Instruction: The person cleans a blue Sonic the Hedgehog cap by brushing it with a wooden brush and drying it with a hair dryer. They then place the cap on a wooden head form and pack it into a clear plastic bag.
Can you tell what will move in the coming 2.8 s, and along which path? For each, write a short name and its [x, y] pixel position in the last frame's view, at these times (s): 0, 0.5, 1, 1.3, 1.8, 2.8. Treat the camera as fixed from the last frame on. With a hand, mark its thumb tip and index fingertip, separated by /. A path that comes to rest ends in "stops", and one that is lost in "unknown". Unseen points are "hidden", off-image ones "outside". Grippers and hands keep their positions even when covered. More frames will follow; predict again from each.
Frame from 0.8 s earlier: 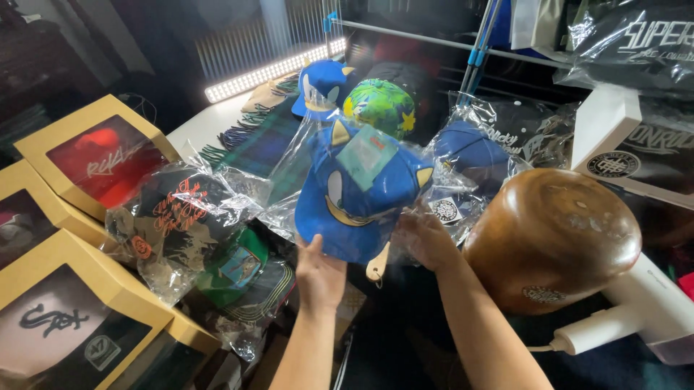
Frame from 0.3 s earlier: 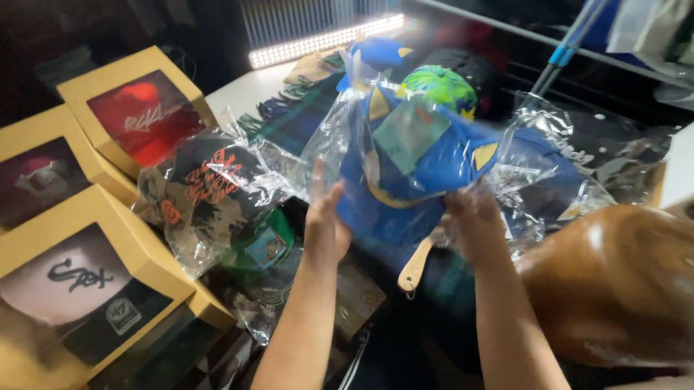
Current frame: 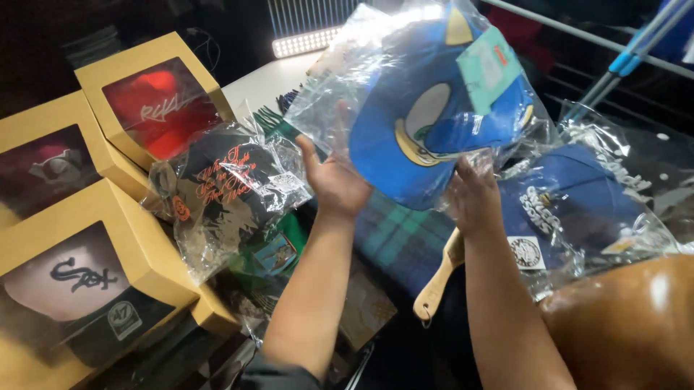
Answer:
blue Sonic cap in clear plastic bag: [439, 106] [469, 101] [478, 103] [527, 97] [352, 183] outside
unwrapped blue Sonic cap: [406, 60] [406, 60] [364, 40] [369, 126] [352, 146] [290, 218]
left hand: [301, 139]/[337, 107] [389, 79]/[388, 69] [351, 82]/[343, 71] [364, 180]/[346, 158] [85, 231]/[205, 201] outside
right hand: [458, 162]/[474, 156] [485, 156]/[475, 146] [489, 160]/[486, 148] [510, 154]/[500, 145] [412, 197]/[421, 204] [122, 221]/[93, 169]

